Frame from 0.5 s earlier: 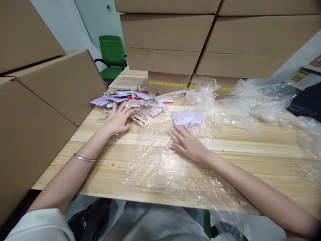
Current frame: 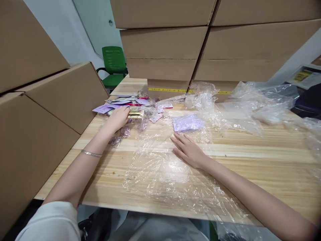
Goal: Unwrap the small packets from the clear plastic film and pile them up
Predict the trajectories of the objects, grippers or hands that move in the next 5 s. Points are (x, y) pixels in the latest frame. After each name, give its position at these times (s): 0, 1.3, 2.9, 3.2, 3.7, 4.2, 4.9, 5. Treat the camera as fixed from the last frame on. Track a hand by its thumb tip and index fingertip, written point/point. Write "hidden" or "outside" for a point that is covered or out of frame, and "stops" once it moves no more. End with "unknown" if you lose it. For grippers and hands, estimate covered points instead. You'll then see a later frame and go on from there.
gold foil stick sachets: (135, 114) (137, 113) (204, 165) (204, 190) (193, 172) (182, 168) stops
green and silver foil packet: hidden hidden (182, 127) (180, 161) (178, 157) stops
clear plastic film sheet: (173, 171) (173, 171) (173, 171) (173, 171) (173, 171) (185, 163) (183, 154) (182, 153)
left hand: (127, 117)/(130, 115) (131, 115)/(132, 113) (176, 144)/(173, 152) (189, 181)/(187, 174) (184, 185)/(181, 173) (157, 174)/(156, 178) (148, 152)/(142, 154) (147, 152)/(142, 153)

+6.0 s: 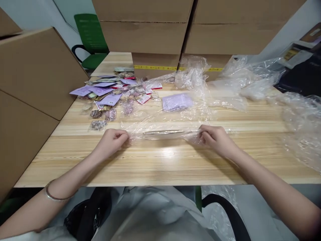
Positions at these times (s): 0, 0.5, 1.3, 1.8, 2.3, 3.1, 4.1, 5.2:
gold foil stick sachets: (164, 133) hidden hidden (163, 136) (163, 136) (163, 136) (168, 140) hidden
green and silver foil packet: (165, 133) (165, 138) (165, 130) (161, 129) (161, 129) (161, 129) (165, 133) (179, 98)
clear plastic film sheet: (165, 132) (166, 136) (165, 130) (165, 132) (162, 130) (149, 131) (165, 135) (179, 98)
clear plastic film sheet: (193, 75) (193, 75) (193, 75) (193, 75) (193, 75) (193, 75) (193, 75) (202, 73)
left hand: (127, 137)/(128, 145) (131, 134)/(130, 138) (128, 129)/(129, 136) (138, 130)/(140, 119) (176, 148)/(179, 135) (131, 141)/(125, 150) (157, 147)/(168, 132) (178, 108)/(185, 99)
right hand: (205, 132)/(201, 139) (198, 131)/(200, 134) (202, 127)/(202, 134) (200, 128)/(207, 119) (189, 120)/(193, 123) (172, 136)/(161, 134) (174, 152)/(164, 128) (212, 82)/(212, 85)

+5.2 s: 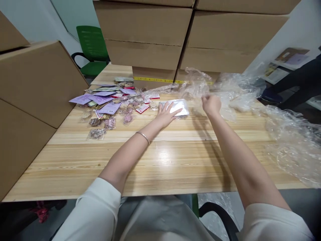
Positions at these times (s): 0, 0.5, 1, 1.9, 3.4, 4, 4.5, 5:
clear plastic film sheet: (196, 87) (172, 107) (154, 140) (153, 142) (159, 162) stops
pair of purple sachets: (109, 108) (109, 108) (109, 108) (109, 108) (104, 101) (100, 94) (158, 141) (157, 142)
left hand: (175, 117)/(181, 109) (163, 124)/(163, 114) (142, 139)/(151, 139) (128, 113)/(120, 101) (114, 106)/(107, 100) (98, 109)/(104, 106) (143, 151)/(150, 147) (118, 163)/(136, 161)
right hand: (205, 95)/(205, 97) (175, 152)/(160, 147) (177, 128)/(173, 128) unknown

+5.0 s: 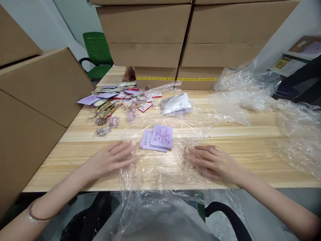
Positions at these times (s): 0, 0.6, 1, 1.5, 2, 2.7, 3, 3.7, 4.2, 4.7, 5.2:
clear plastic film sheet: (163, 161) (161, 136) (161, 137) (160, 140) (163, 127) (163, 136) (164, 136) (165, 135) (157, 133) (147, 133) (163, 133)
pair of purple sachets: (158, 138) (158, 138) (158, 138) (162, 141) (164, 126) (161, 134) (162, 134) (160, 131) stops
left hand: (122, 160)/(139, 157) (121, 131)/(121, 146) (127, 140)/(126, 131) (122, 142)/(129, 144) (124, 127)/(125, 130) (136, 145)/(145, 138) (133, 135)/(137, 139) (149, 138)/(155, 126) (171, 153)/(175, 141) (131, 147)/(130, 149) (163, 153)/(166, 133)
right hand: (199, 167)/(188, 159) (199, 129)/(206, 145) (200, 136)/(202, 127) (199, 143)/(190, 145) (198, 124)/(197, 129) (192, 144)/(182, 136) (196, 135)/(193, 138) (197, 135)/(206, 121) (177, 131)/(174, 123) (165, 154)/(156, 134) (170, 146)/(161, 138)

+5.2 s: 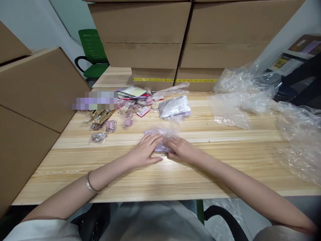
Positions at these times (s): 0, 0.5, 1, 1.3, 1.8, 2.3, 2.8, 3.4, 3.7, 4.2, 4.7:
green and silver foil packet: (174, 106) (174, 106) (197, 101) (211, 99) (241, 93) hidden hidden hidden hidden hidden hidden
clear plastic film sheet: (174, 106) (174, 106) (197, 102) (210, 99) (241, 94) hidden hidden hidden hidden hidden hidden
clear plastic film sheet: (161, 139) (172, 125) (179, 107) (181, 108) (260, 100) (240, 88) (227, 81) stops
pair of purple sachets: (160, 141) (173, 122) (181, 104) (183, 105) (263, 98) (241, 87) (227, 81) stops
film-wrapped purple packet bundle: (177, 114) (177, 114) (179, 117) (179, 118) (250, 107) (232, 96) (221, 89) stops
clear plastic film sheet: (230, 112) (230, 112) (230, 112) (230, 112) (230, 112) (230, 112) (230, 110) (232, 125) (238, 132) (233, 129) (228, 130)
left hand: (162, 160)/(164, 138) (166, 126)/(167, 116) (180, 121)/(179, 103) (181, 127)/(178, 103) (193, 123)/(194, 105) (205, 133)/(204, 119) (206, 132)/(204, 118) (203, 129)/(201, 116) (211, 134)/(215, 114) (212, 133)/(215, 128) (214, 130)/(213, 125)
right hand: (169, 152)/(159, 144) (177, 123)/(175, 118) unknown

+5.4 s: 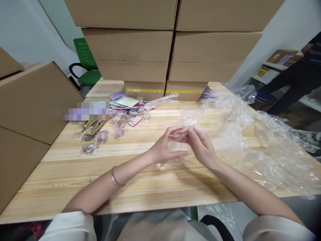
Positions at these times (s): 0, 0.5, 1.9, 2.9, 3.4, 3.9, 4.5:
clear plastic film sheet: (188, 144) (152, 173) (147, 176) (165, 154) (166, 156) (166, 156) (165, 150)
small pink trinket packet: (119, 133) hidden hidden hidden (116, 127) (165, 149) (159, 149)
left hand: (187, 152)/(183, 128) (135, 132)/(135, 130) (136, 134)/(128, 133) (127, 131)/(121, 122) (116, 129)/(122, 122) (167, 160)/(171, 150) (146, 154)/(151, 150)
right hand: (193, 127)/(181, 129) (171, 146)/(168, 136) unknown

